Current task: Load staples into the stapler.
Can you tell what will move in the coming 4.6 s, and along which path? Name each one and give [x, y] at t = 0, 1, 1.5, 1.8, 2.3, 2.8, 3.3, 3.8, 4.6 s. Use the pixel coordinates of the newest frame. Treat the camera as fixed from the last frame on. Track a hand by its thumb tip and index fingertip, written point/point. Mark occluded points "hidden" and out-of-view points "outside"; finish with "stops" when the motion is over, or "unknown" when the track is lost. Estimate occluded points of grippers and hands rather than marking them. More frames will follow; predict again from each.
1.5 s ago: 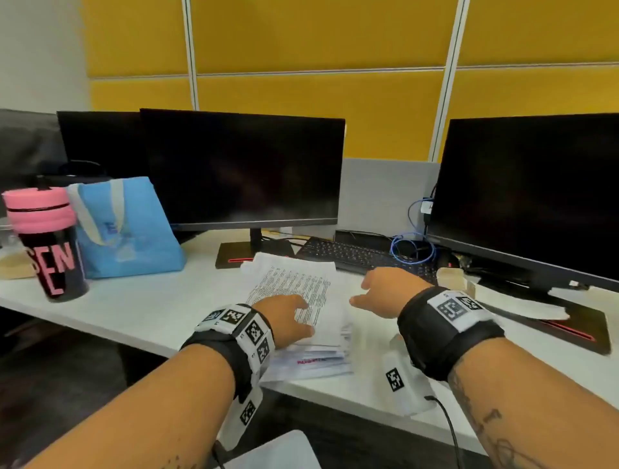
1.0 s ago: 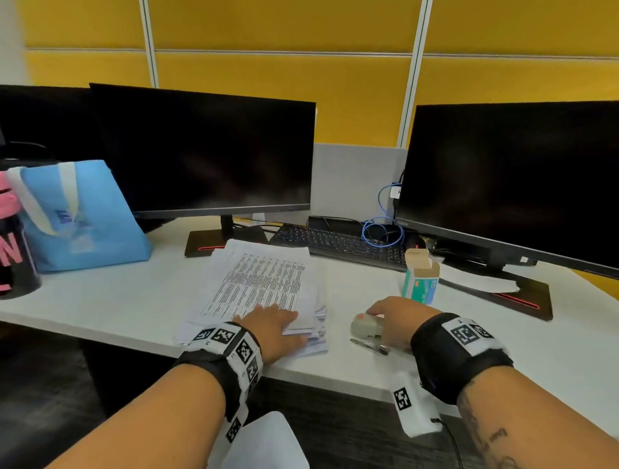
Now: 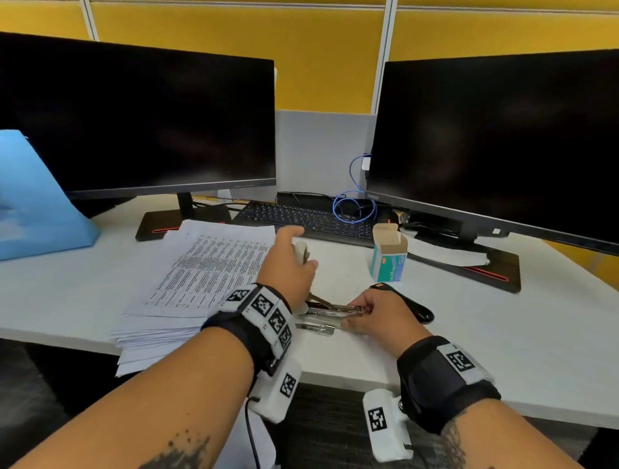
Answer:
left hand: [314, 257]/[303, 229] [315, 300]/[321, 295] stops
right hand: [339, 326]/[345, 314] [373, 277]/[382, 283] [388, 263]/[392, 247] [389, 261]/[395, 251] [394, 262]/[396, 250] [392, 266]/[394, 246] [392, 254]/[392, 252] [391, 261]/[395, 244] [388, 260]/[396, 252]

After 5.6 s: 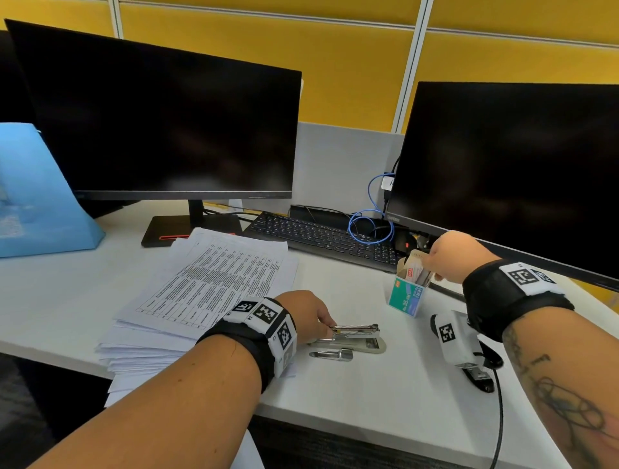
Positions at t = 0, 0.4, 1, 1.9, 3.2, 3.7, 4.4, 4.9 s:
strip of staples: hidden hidden [413, 267] [392, 290] [356, 326] [356, 323] [356, 327] [352, 330]
right hand: [425, 258]/[434, 263] [431, 266]/[420, 263] [425, 265]/[423, 265] [403, 289]/[397, 281] [366, 322]/[360, 322] [365, 320]/[360, 320] [366, 323]/[362, 324] [361, 331]/[357, 327]

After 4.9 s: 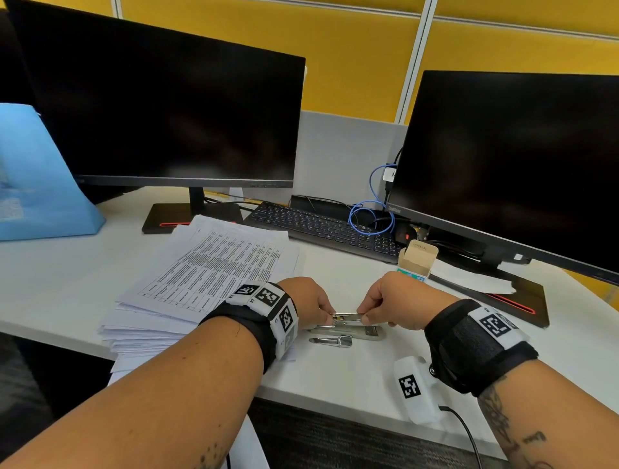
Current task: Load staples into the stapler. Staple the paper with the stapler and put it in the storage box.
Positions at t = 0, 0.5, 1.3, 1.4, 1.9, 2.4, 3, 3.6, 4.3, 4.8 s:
grey stapler: [347, 329] [349, 329] [357, 335] [367, 340] [357, 329] [372, 320] stops
printed paper sheets: [213, 270] [213, 270] [213, 270] [213, 270] [213, 270] [213, 275] [238, 283] [268, 355] [269, 375] [261, 374]
left hand: [331, 315]/[333, 312] [331, 316]/[333, 313] [350, 288]/[359, 267] [350, 311]/[363, 291] [277, 297]/[295, 268] [248, 325]/[254, 313] [266, 300]/[253, 312] [205, 280]/[172, 271] [216, 285]/[223, 281] [231, 277]/[237, 268]
right hand: [361, 319]/[357, 315] [367, 319]/[360, 314] [374, 334]/[371, 291] [380, 329]/[377, 286] [384, 317]/[374, 303] [309, 285]/[316, 267] [304, 268]/[291, 291] [331, 344]/[316, 317] [343, 330]/[338, 299] [368, 263]/[364, 262]

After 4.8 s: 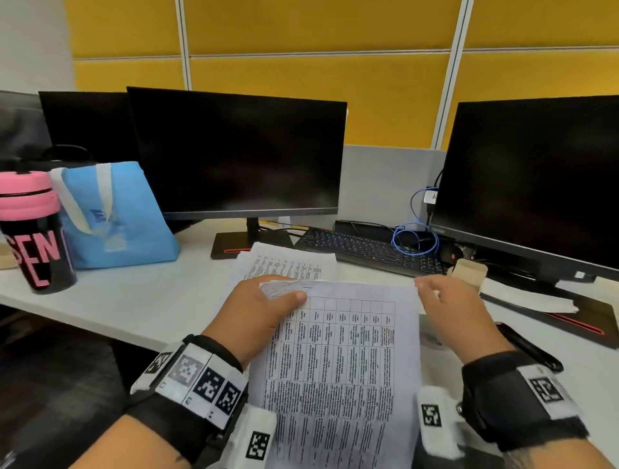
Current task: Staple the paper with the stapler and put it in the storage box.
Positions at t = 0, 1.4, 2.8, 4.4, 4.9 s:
grey stapler: [430, 336] [443, 236] [459, 234] [490, 234] [514, 230]
printed paper sheets: [337, 372] [381, 365] [401, 360] [404, 360] [410, 360]
left hand: [303, 293]/[307, 285] [376, 288]/[370, 289] [398, 295]/[395, 291] [394, 312]/[397, 268] unknown
right hand: [418, 281]/[415, 280] [421, 213]/[411, 219] [431, 217]/[418, 229] [451, 206]/[440, 225] unknown

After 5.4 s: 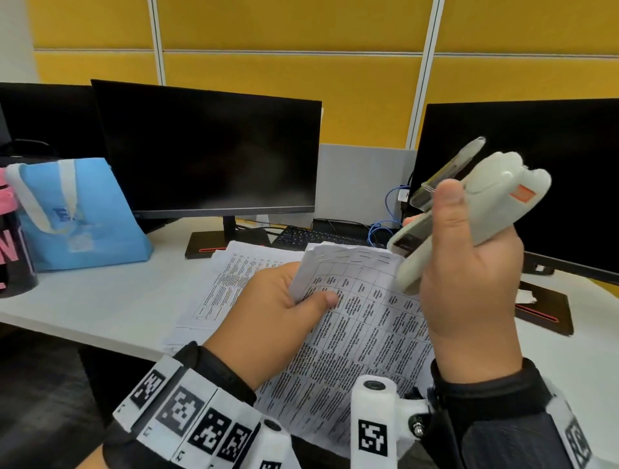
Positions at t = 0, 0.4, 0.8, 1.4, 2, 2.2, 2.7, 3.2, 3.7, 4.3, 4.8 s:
grey stapler: [474, 215] [448, 207] [444, 212] [475, 225] [392, 317] [377, 328] stops
printed paper sheets: [353, 343] [353, 335] [349, 341] [339, 356] [250, 369] [232, 389] [202, 440] outside outside stops
printed paper sheets: [227, 285] [227, 285] [227, 285] [227, 285] [227, 285] [227, 285] [227, 285] [227, 285] [227, 285] [227, 285] [217, 304]
left hand: [337, 288]/[351, 282] [343, 291]/[360, 285] [348, 305]/[360, 290] [317, 329]/[320, 332] [214, 316]/[222, 306] [201, 323]/[209, 310] [180, 372]/[182, 357] [165, 447]/[163, 453] [175, 367]/[171, 381] [239, 338]/[239, 342] [240, 339]/[239, 340]
right hand: [454, 184]/[441, 187] [422, 177]/[404, 191] [412, 192]/[402, 203] [483, 181]/[446, 186] [374, 319]/[387, 319] [378, 313]/[392, 322] [279, 359]/[270, 363] [272, 412]/[262, 418] [248, 359]/[234, 355] [296, 327]/[287, 327] [296, 321]/[284, 300]

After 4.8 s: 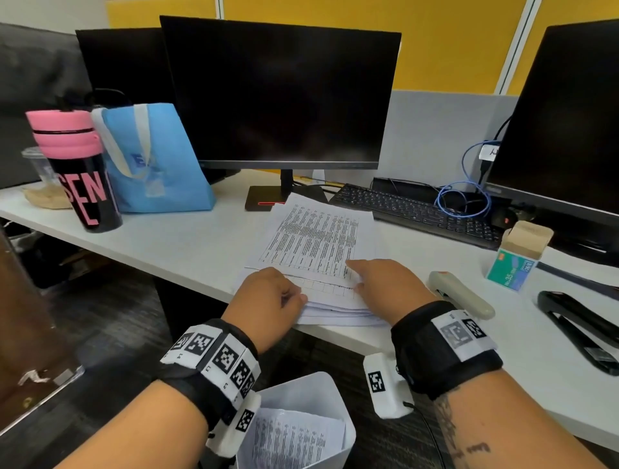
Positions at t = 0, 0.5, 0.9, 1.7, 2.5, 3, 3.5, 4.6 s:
grey stapler: [460, 295] [460, 295] [460, 295] [460, 295] [471, 256] [474, 202] [490, 191] [527, 189]
printed paper sheets: [314, 242] [313, 227] [356, 296] [363, 310] [358, 348] hidden hidden hidden
left hand: [304, 290]/[301, 291] [266, 263]/[275, 279] [289, 293]/[273, 269] [291, 256]/[293, 235] [317, 256]/[324, 246] [379, 250]/[388, 245] [396, 261]/[406, 247] [382, 265]/[393, 237]
right hand: [359, 279]/[346, 258] [380, 253]/[371, 259] [406, 325]/[417, 348] [424, 315]/[415, 302] [464, 257]/[476, 272] [463, 159]/[425, 183] [463, 148]/[439, 185] [516, 150]/[463, 172]

